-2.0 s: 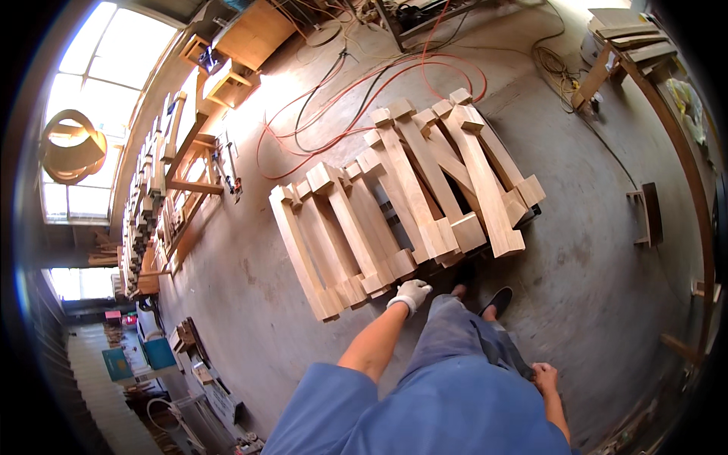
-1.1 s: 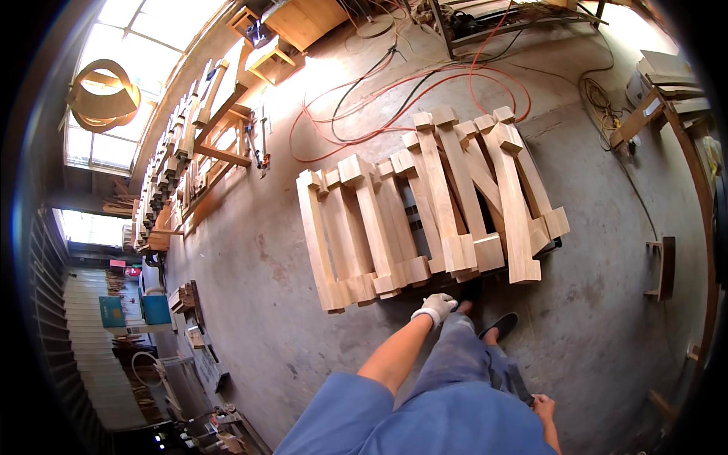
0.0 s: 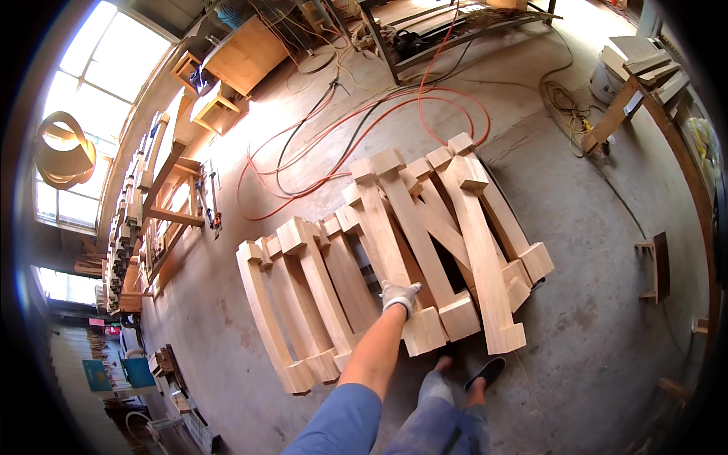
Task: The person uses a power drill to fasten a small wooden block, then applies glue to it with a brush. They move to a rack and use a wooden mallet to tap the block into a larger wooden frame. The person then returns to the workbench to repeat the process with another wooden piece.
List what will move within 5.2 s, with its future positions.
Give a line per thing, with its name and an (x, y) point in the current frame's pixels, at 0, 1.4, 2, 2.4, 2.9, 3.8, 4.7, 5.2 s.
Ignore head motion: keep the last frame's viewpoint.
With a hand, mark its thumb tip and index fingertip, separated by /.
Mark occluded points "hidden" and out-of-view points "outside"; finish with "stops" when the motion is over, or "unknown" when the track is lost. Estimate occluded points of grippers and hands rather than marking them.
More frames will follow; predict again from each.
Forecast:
curved wooden leg with block ends: (389, 250) (555, 327) (638, 386) (668, 352) (693, 319) (708, 300) (713, 277) (704, 273)
left hand: (419, 286)/(384, 283) (556, 345)/(560, 342) (636, 372)/(632, 383) (663, 340)/(658, 352) (682, 314)/(682, 322) (697, 298)/(696, 303) (712, 274)/(704, 263) (707, 269)/(704, 254)
right hand: outside (572, 435)/(562, 407) (641, 429)/(631, 415) (679, 386)/(665, 380) unknown

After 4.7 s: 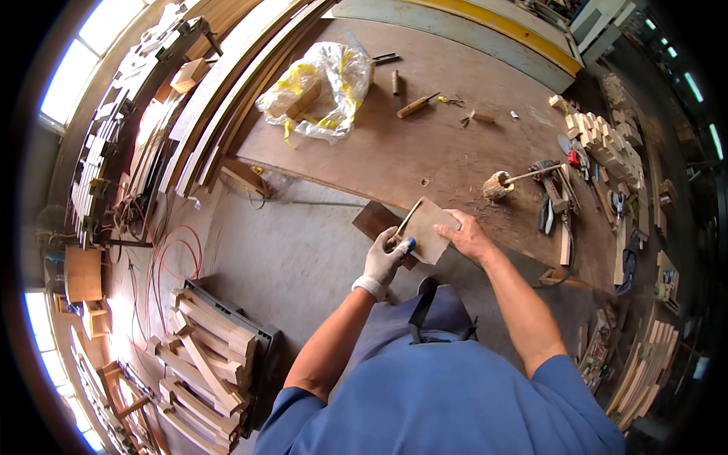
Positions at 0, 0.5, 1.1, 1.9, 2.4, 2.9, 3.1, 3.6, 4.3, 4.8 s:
curved wooden leg with block ends: (425, 232) (410, 235) (403, 238) (399, 240) (403, 238) (402, 238) (404, 239) (413, 230) (418, 228) (420, 229)
long thin wooden stick: (565, 222) (565, 222) (565, 222) (565, 222) (565, 222) (558, 218) (556, 215) (521, 207) (476, 233) (473, 230)
pneumatic nail gun: (555, 188) (555, 188) (555, 188) (550, 185) (577, 214) (586, 235) stops
left hand: (407, 241)/(395, 228) (387, 245)/(372, 230) (386, 234)/(366, 231) (383, 235)/(365, 231) (385, 233)/(366, 230) (385, 231)/(365, 229) (389, 229)/(369, 228) (398, 227)/(380, 225) stops
right hand: (434, 228)/(442, 216) (491, 213)/(492, 219) (526, 224)/(529, 228) (541, 214)/(549, 200) (566, 232)/(575, 227) (554, 223)/(564, 218) (553, 220)/(558, 220) (525, 224)/(514, 206) (467, 235)/(455, 216) (464, 233)/(453, 213)

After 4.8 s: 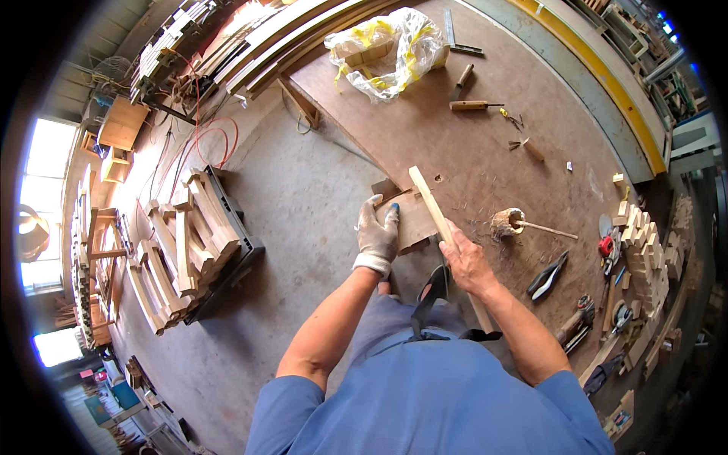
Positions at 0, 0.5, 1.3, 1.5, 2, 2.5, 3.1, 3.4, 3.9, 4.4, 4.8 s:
curved wooden leg with block ends: (409, 220) (411, 217) (405, 221) (407, 220) (411, 220) (407, 227) (414, 228) (417, 233) stops
long thin wooden stick: (452, 247) (489, 299) (459, 251) (464, 263) (479, 307) (452, 291) (445, 283) stops
left hand: (392, 208)/(378, 198) (391, 207)/(377, 199) (386, 207)/(374, 201) (389, 207)/(375, 202) (394, 209)/(381, 203) (390, 226)/(376, 216) (394, 207)/(384, 196) (398, 213)/(389, 203) stops
right hand: (444, 245)/(448, 221) (482, 301)/(484, 280) (441, 244)/(445, 222) (455, 269)/(458, 246) (480, 298)/(475, 293) (448, 276)/(451, 254) (438, 266)/(445, 244) (437, 265)/(446, 246) (438, 265)/(447, 244) (441, 273)/(450, 253) (439, 266)/(450, 246)

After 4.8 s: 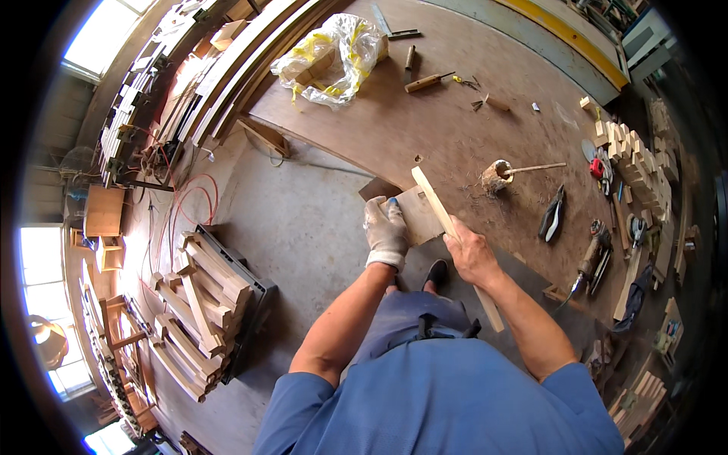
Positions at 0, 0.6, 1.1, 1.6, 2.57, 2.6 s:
curved wooden leg with block ends: (417, 216) (415, 214) (405, 216) (399, 221) (409, 207) (408, 207)
long thin wooden stick: (460, 247) (521, 291) (566, 267) (579, 231) (581, 224) (581, 224)
left hand: (390, 202)/(381, 200) (393, 198)/(383, 195) (385, 201)/(377, 195) (400, 228)/(352, 226) (389, 225)/(415, 193) (388, 226)/(411, 192)
right hand: (447, 239)/(451, 217) (519, 282)/(521, 271) (565, 252)/(567, 258) (573, 231)/(586, 220) (516, 245)/(521, 217) (516, 245)/(520, 218)

